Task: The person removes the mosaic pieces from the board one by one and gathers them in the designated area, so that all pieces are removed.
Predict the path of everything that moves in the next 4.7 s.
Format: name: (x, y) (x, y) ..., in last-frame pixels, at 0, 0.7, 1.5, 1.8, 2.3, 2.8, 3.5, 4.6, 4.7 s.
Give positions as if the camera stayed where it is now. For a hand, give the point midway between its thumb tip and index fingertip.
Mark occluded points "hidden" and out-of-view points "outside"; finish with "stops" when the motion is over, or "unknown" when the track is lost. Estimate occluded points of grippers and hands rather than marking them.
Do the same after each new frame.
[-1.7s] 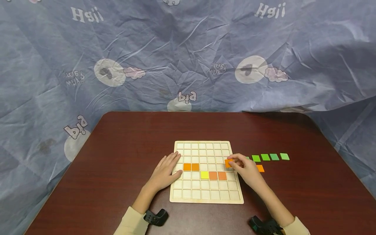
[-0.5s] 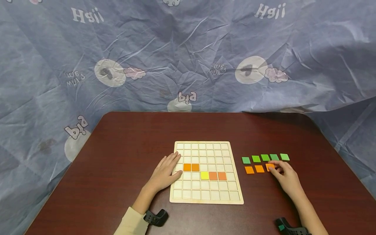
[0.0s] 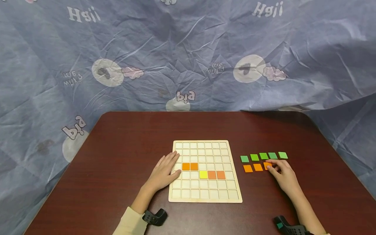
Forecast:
right hand: (271, 163) (271, 163) (274, 161) (266, 158) (230, 157) (204, 160) (198, 165) stops

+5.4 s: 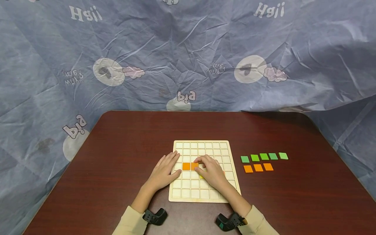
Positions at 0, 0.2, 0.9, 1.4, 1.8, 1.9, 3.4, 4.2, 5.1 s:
orange square tile: (194, 166) (195, 166) (195, 166) (196, 164) (204, 159) (210, 159) (279, 162) (278, 164) (277, 165)
right hand: (198, 166) (198, 166) (199, 167) (199, 164) (208, 159) (214, 158) (283, 160) (282, 162) (281, 163)

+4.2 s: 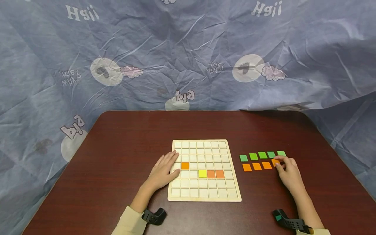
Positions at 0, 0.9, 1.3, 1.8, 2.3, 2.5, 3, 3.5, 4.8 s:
right hand: (280, 161) (279, 161) (280, 160) (246, 153) (200, 159) (193, 161) (189, 165) stops

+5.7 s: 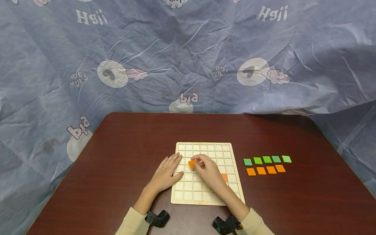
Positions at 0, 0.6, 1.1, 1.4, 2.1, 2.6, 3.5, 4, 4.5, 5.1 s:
orange square tile: (192, 164) (220, 163) (257, 161) (276, 161) (291, 166) stops
right hand: (196, 163) (224, 159) (262, 156) (282, 156) (295, 163) (295, 165) (295, 166) (296, 166) (297, 166) (288, 158)

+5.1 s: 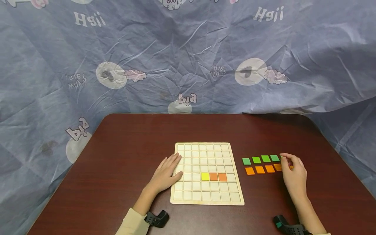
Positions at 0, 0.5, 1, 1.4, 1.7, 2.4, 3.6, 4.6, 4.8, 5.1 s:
salmon square tile: (223, 177) (223, 177) (223, 177) (223, 177) (223, 177) (223, 177) (222, 176) (223, 175) (225, 174) (234, 171)
right hand: (286, 156) (248, 160) (228, 170) (225, 173) (223, 176) (223, 177) (224, 177) (224, 176) (225, 173) (234, 171)

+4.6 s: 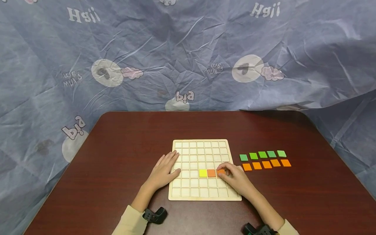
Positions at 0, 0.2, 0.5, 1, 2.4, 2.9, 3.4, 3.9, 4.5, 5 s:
salmon square tile: (221, 172) (223, 170) (231, 167) (247, 171) (250, 177) stops
right hand: (222, 173) (223, 170) (232, 167) (247, 170) (251, 175) (251, 172) (232, 170) (218, 169) (215, 173) (216, 174)

